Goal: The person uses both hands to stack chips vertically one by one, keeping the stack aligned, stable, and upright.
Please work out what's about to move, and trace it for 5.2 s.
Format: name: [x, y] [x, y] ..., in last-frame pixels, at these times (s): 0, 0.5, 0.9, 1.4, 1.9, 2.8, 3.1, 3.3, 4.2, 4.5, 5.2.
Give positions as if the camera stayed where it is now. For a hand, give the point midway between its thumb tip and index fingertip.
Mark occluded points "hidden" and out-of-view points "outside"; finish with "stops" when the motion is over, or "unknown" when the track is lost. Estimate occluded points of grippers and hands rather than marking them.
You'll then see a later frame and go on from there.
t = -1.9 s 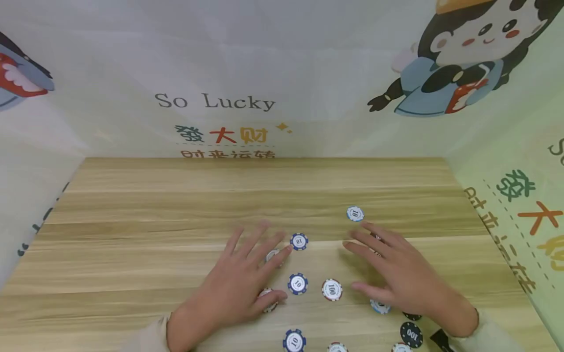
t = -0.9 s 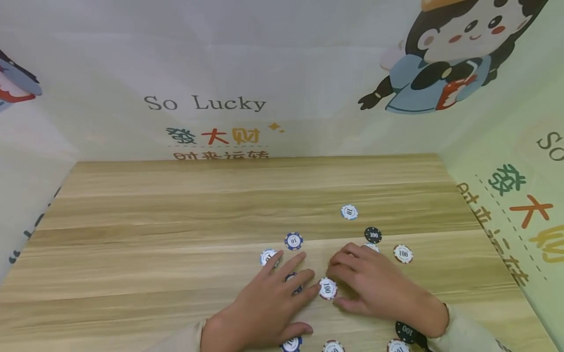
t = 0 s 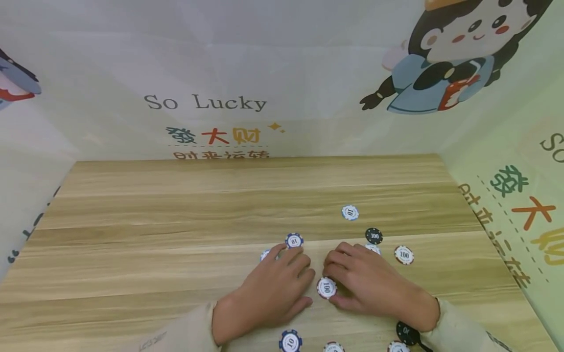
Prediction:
white and red 100 chip: [327, 287] [324, 281] [321, 276] [320, 268] stops
dark blue 10 chip: [294, 241] [294, 241] [294, 241] [294, 241] [294, 241] [294, 241] [294, 241] [294, 241] [296, 241] [297, 243] [307, 252]
left hand: [301, 280] [301, 268] [300, 263] [301, 259] [302, 256] [302, 256] [296, 248] [293, 241] [289, 233] [287, 235] [300, 243]
right hand: [317, 277] [315, 271] [313, 266] [312, 259] [310, 256] [323, 253] [321, 255] stops

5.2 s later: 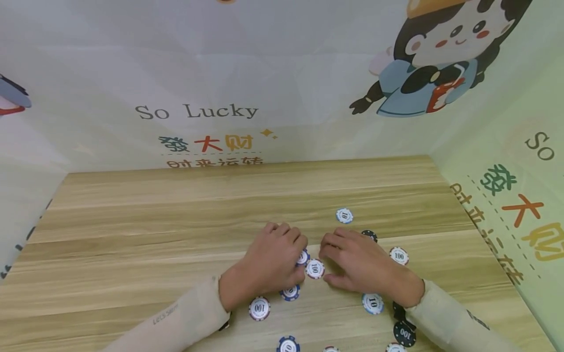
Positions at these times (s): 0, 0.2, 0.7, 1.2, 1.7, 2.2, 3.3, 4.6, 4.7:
dark blue 10 chip: [301, 257] [306, 261] [313, 266] stops
left hand: [296, 248] [299, 252] [306, 257] [307, 258] [307, 259] [308, 259] [308, 259] [273, 265] [268, 262]

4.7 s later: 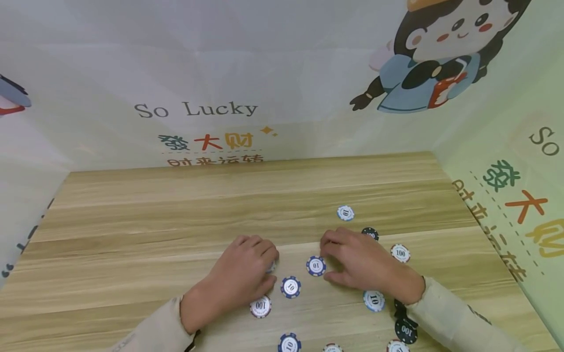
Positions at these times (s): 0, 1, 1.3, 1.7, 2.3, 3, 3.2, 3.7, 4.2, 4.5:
light blue 10 chip: [271, 265] [266, 264] [266, 264] [266, 261] [277, 264] [293, 266] [297, 266] [308, 265] [313, 264] [315, 264]
left hand: [269, 260] [261, 254] [261, 256] [259, 255] [269, 257] [284, 259] [289, 259] [298, 256] [303, 255] [305, 256]

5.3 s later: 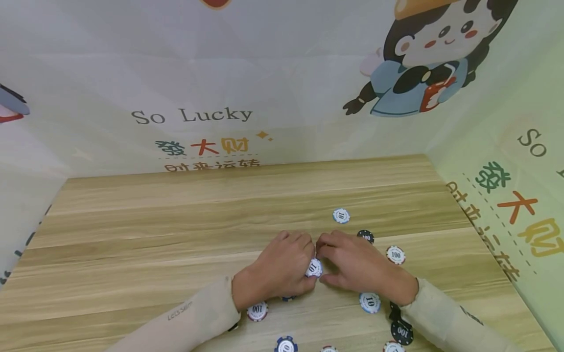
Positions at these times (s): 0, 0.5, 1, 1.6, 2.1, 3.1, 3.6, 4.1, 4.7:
dark blue 10 chip: [287, 298] [287, 298] [287, 298] [287, 298] [287, 298] [284, 289] [282, 285] [283, 279] [289, 275]
left hand: [304, 258] [303, 260] [291, 261] [282, 273] [282, 282] [278, 281] [277, 278] [276, 272] [282, 267]

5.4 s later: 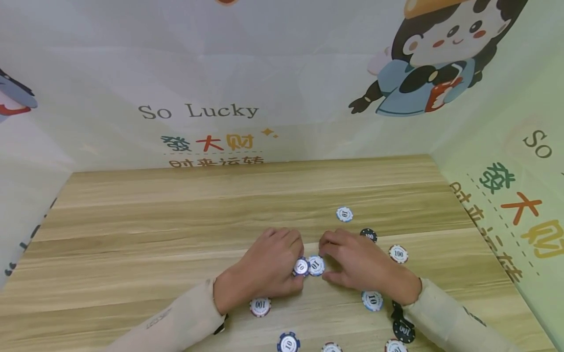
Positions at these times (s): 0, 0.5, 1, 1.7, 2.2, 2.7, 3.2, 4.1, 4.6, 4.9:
dark blue 10 chip: [301, 266] [306, 265] [311, 263] [316, 264] stops
left hand: [292, 259] [296, 257] [301, 256] [305, 257] [307, 256] [302, 256] [279, 259] [259, 296] stops

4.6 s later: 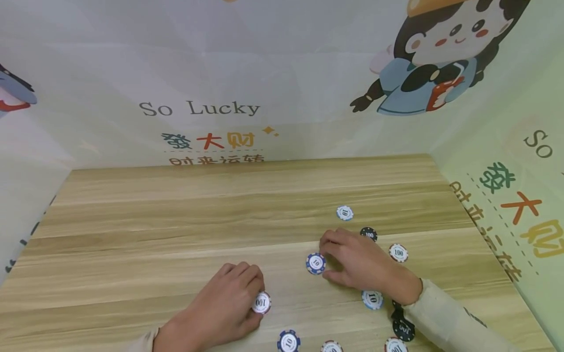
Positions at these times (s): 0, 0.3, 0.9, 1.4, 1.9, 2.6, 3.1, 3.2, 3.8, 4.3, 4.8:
white and red 100 chip: [261, 302] [261, 301] [262, 301] [267, 295] [277, 287] [292, 276] [301, 267] [302, 266] [309, 261] [316, 260] [316, 261]
left hand: [256, 292] [255, 293] [257, 293] [261, 287] [269, 279] [284, 268] [293, 260] [295, 259] [300, 255] [305, 253] [306, 254]

